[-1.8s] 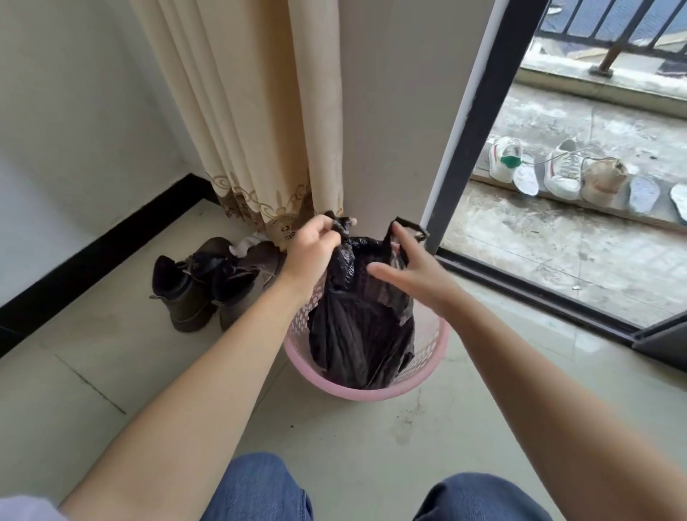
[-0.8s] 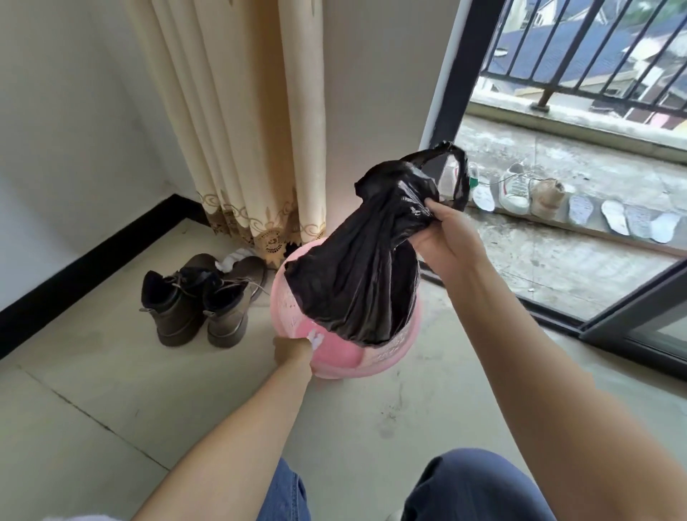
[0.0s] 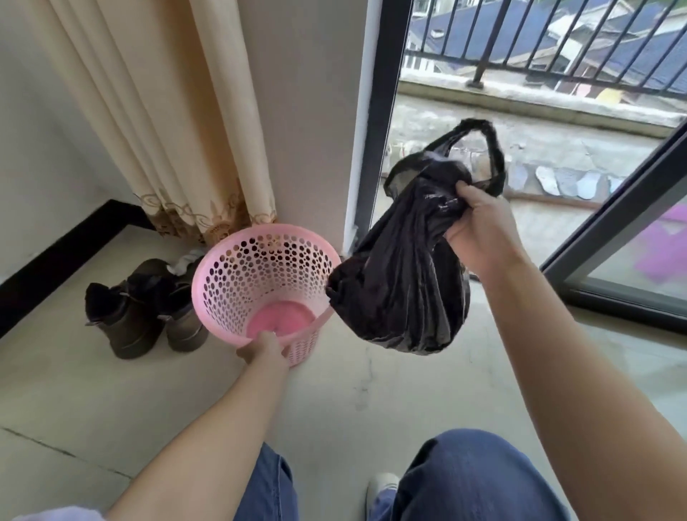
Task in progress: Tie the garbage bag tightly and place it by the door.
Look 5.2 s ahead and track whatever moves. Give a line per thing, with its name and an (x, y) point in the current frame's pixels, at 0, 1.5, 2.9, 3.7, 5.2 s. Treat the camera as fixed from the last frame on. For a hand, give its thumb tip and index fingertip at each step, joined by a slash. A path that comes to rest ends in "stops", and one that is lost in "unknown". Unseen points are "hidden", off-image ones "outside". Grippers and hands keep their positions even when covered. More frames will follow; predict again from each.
black garbage bag: (406, 274) (412, 334) (406, 353) (396, 374) (383, 364)
left hand: (266, 345)/(253, 343) (376, 228)/(388, 223) (393, 295)/(400, 302) (382, 294)/(386, 308) (392, 283)/(401, 281)
right hand: (454, 187)/(435, 171) (480, 272)/(482, 266) (418, 288)/(410, 315) (411, 304)/(397, 300) (391, 308)/(384, 309)

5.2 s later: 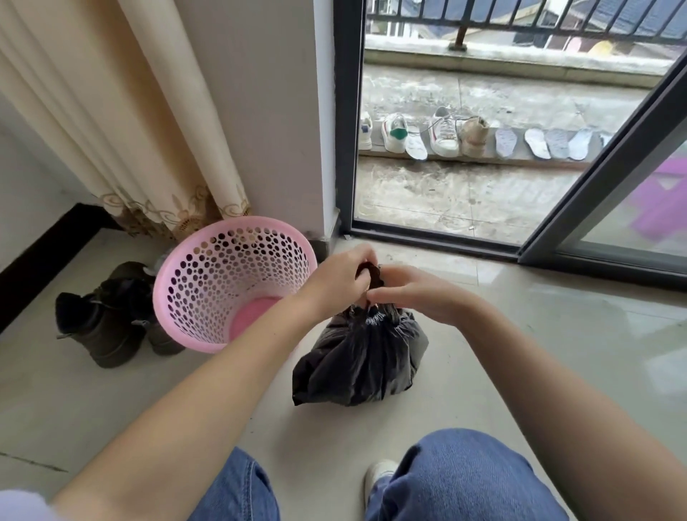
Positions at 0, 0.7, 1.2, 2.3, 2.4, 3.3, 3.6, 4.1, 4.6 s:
black garbage bag: (362, 354) (366, 315) (538, 90) hidden hidden hidden hidden hidden hidden
left hand: (367, 267)/(377, 265) (396, 244)/(397, 238) outside unknown
right hand: (366, 295)/(360, 296) (426, 240)/(431, 250) outside/(663, 26) unknown

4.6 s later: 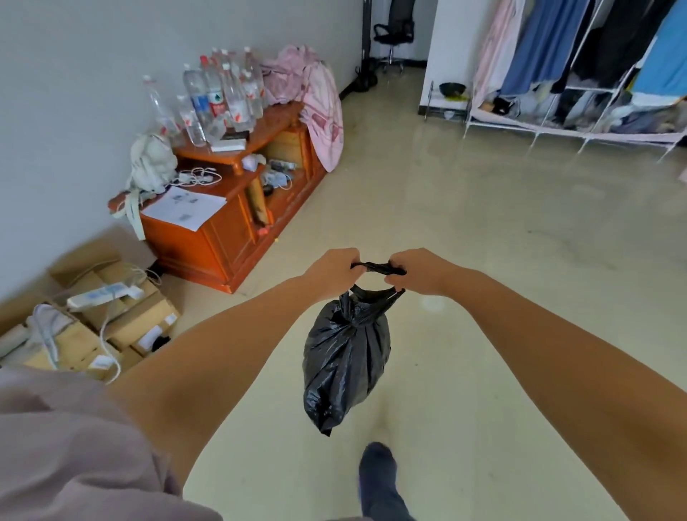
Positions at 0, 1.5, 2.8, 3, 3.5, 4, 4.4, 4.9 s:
black garbage bag: (346, 354) (392, 96) (414, 50) (409, 47) (399, 36) (394, 28) (382, 25) (373, 32)
left hand: (361, 262)/(353, 272) (394, 73)/(392, 73) (409, 33)/(406, 37) (407, 31)/(404, 35) (398, 23)/(397, 24) (389, 18)/(388, 19) (378, 17)/(377, 18) (367, 29)/(367, 30)
right hand: (387, 276)/(398, 279) (404, 74)/(408, 72) (415, 35)/(417, 35) (412, 33)/(413, 34) (403, 25)/(404, 25) (394, 20)/(396, 19) (382, 18)/(383, 18) (371, 28)/(373, 25)

